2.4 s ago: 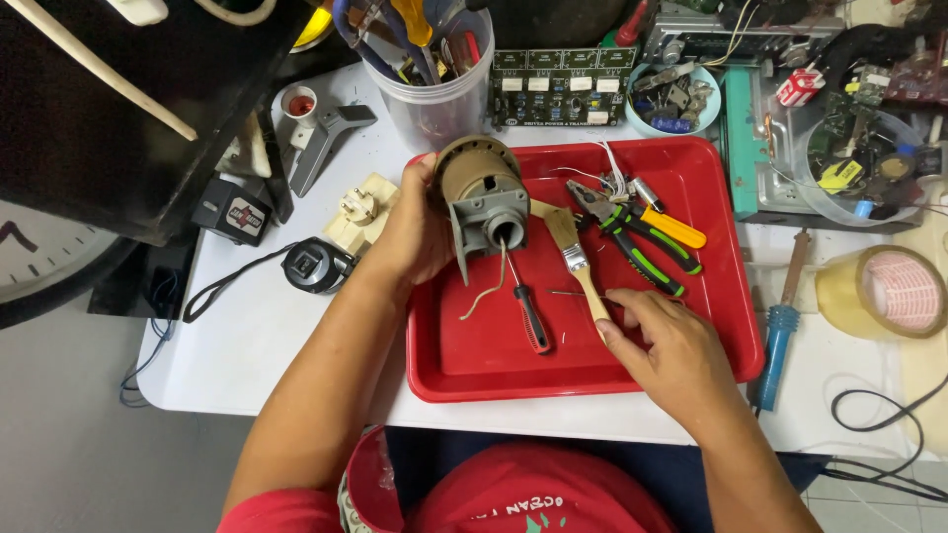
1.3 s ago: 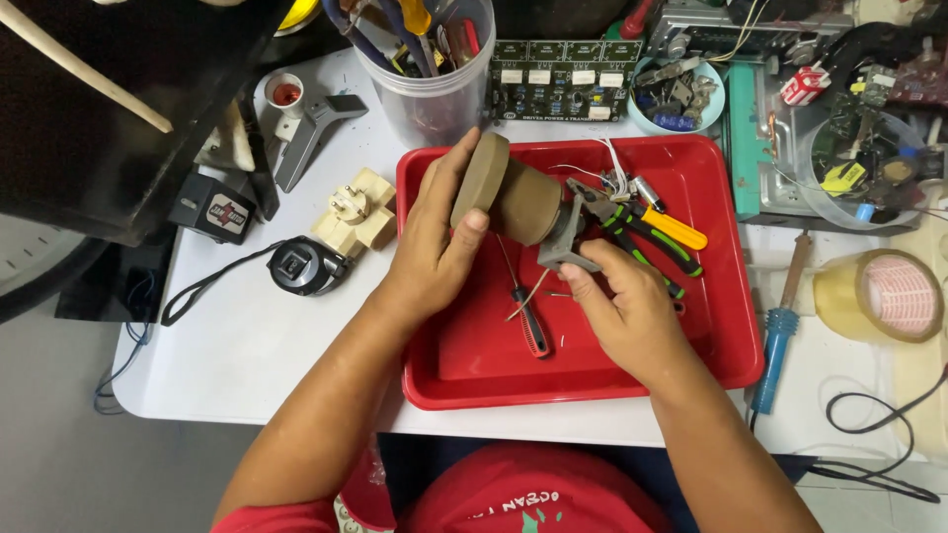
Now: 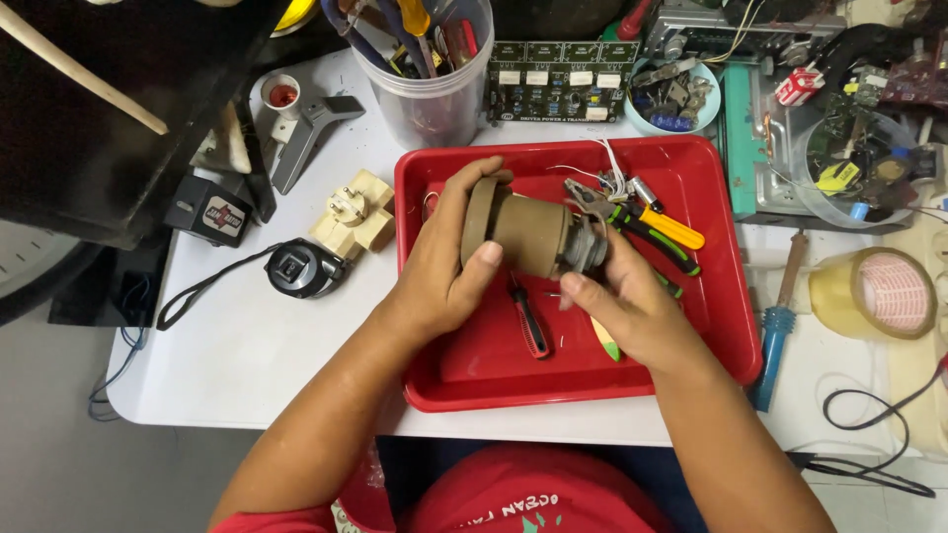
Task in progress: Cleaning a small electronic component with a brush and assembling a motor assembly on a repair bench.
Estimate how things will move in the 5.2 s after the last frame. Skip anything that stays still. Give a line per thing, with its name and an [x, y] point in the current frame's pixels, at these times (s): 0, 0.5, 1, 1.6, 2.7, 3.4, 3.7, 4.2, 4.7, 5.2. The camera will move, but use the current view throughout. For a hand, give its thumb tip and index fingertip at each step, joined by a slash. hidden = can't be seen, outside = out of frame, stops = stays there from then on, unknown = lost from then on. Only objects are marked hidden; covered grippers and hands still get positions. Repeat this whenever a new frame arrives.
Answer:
brown cylindrical motor assembly with grey bracket: [529, 237] [530, 241] [517, 241] [509, 244] [503, 241] [499, 250] [500, 244] [513, 243] [516, 241] [520, 235]
left hand: [493, 244]/[495, 156] [474, 200]/[507, 175] [481, 189]/[521, 194] [473, 181]/[524, 188] [466, 175]/[522, 200] [467, 180]/[530, 193] [468, 179]/[528, 194] [473, 179]/[519, 189] [482, 171]/[515, 186] [482, 181]/[514, 182]
right hand: [570, 276]/[558, 249] [540, 287]/[558, 234] [576, 269]/[563, 204] [544, 298]/[553, 236] [588, 264]/[583, 254] [570, 291]/[565, 283] [572, 287]/[569, 281] [694, 230]/[634, 240] [701, 222]/[637, 194] [793, 234]/[679, 272]

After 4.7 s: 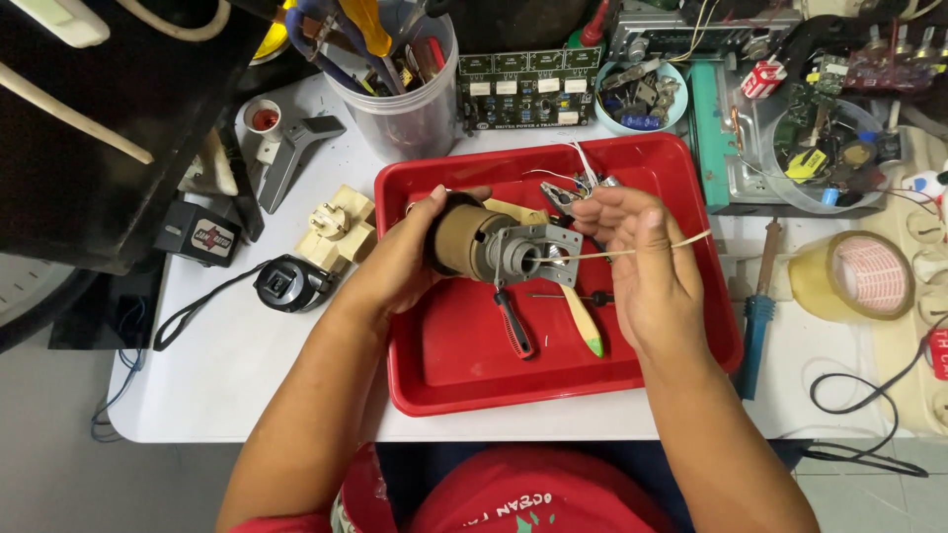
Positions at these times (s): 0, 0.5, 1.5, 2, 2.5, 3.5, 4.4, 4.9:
brown cylindrical motor assembly with grey bracket: [489, 244] [492, 239] [488, 234] [496, 241] [499, 232] [463, 235] [477, 232] [483, 230]
left hand: [451, 179]/[489, 191] [452, 189]/[487, 188] [443, 216]/[452, 171] [441, 212]/[464, 180] [433, 194]/[492, 192] [421, 177]/[478, 202] [409, 173]/[479, 187] [412, 179]/[481, 226]
right hand: [660, 215]/[601, 193] [748, 221]/[647, 265] [532, 275]/[541, 211] [518, 283]/[525, 214] [533, 258]/[545, 215] [442, 197]/[487, 215] [497, 283]/[522, 217] [532, 266]/[524, 207]

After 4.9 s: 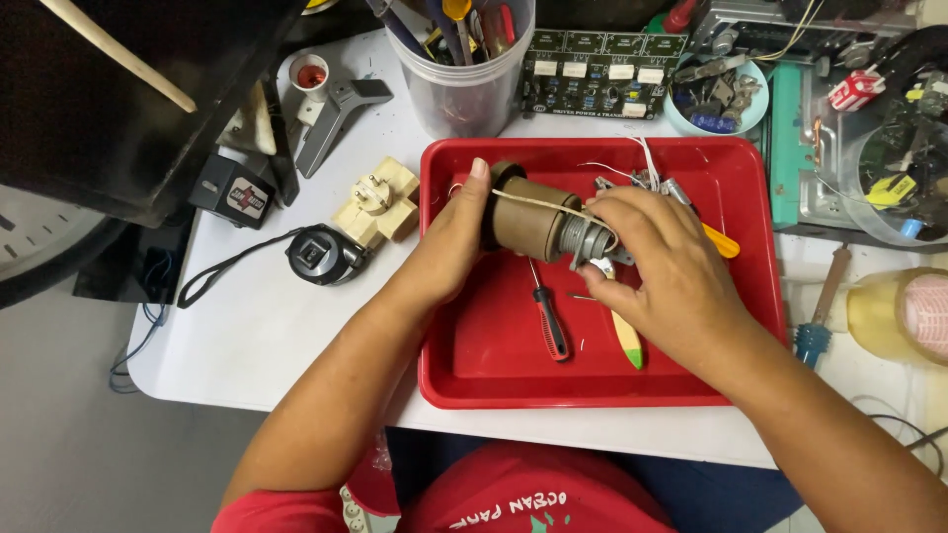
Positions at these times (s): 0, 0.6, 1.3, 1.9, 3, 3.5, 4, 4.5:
brown cylindrical motor assembly with grey bracket: [542, 222] [531, 237] [650, 232] [683, 222] [696, 203] [700, 179] [695, 184] [692, 165]
left hand: [478, 159]/[540, 218] [501, 169]/[546, 178] [609, 204]/[631, 181] [635, 190]/[665, 171] [633, 184]/[645, 180] [637, 145]/[648, 159] [627, 151]/[650, 172] [622, 131]/[655, 131]
right hand: [586, 265]/[591, 202] [578, 269]/[531, 264] [691, 243]/[660, 250] [738, 244]/[710, 245] [700, 245]/[728, 185] [728, 190]/[747, 154] [717, 192]/[729, 142] [694, 195]/[734, 131]

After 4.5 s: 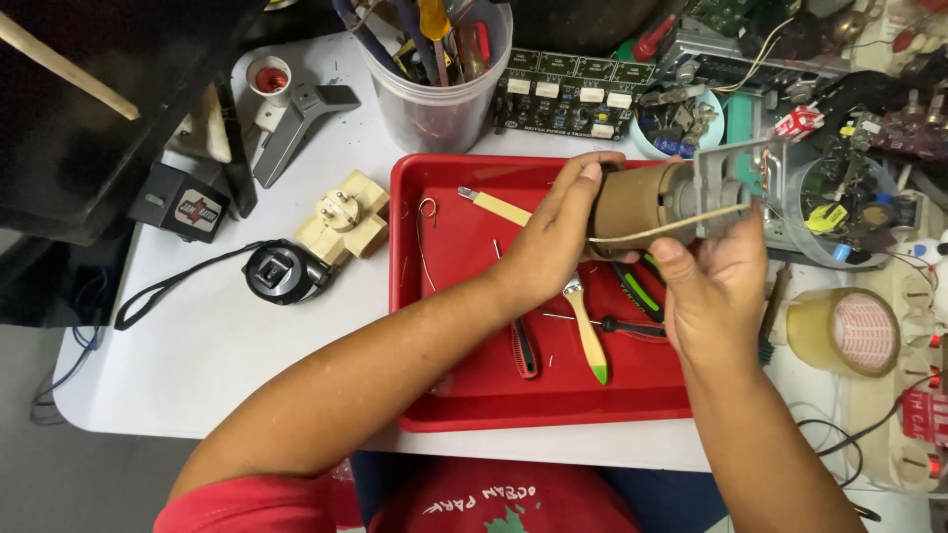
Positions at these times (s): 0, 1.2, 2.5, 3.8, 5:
brown cylindrical motor assembly with grey bracket: [659, 204] [622, 195] [700, 210] [673, 210] [665, 213]
left hand: [595, 167]/[625, 165] [590, 177]/[645, 232] [663, 292]/[632, 143] [638, 270]/[623, 157] [642, 283]/[621, 161]
right hand: [663, 237]/[698, 174] [606, 240]/[675, 187] [777, 175]/[677, 166] [658, 221]/[693, 176] [667, 247]/[669, 188]

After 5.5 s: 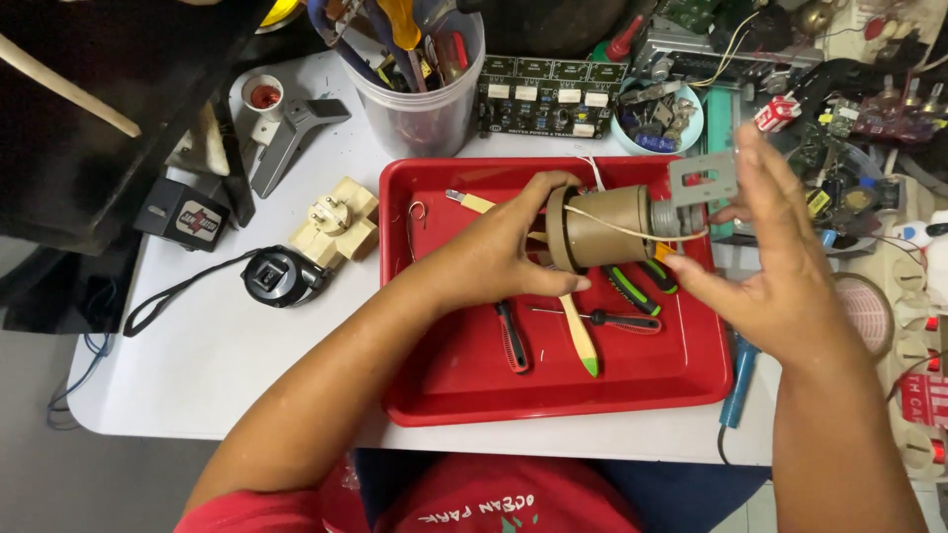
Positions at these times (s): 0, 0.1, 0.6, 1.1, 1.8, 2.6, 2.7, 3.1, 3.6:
brown cylindrical motor assembly with grey bracket: [619, 224] [610, 236] [606, 252] [532, 227] [258, 136] [316, 82] [320, 78] [327, 78] [306, 86]
left hand: [584, 288]/[581, 188] [575, 297]/[571, 196] [555, 312]/[572, 199] [512, 299]/[474, 185] [298, 200]/[176, 94] [337, 119]/[271, 25] [343, 123]/[276, 21] [349, 127]/[279, 27] [256, 155]/[246, 142]
right hand: [678, 264]/[739, 153] [661, 268]/[694, 170] [666, 208]/[649, 232] [598, 222]/[581, 218] [593, 270]/[578, 212] [603, 282]/[586, 240] [600, 283]/[585, 238] [599, 285]/[586, 240] [612, 279]/[602, 243]

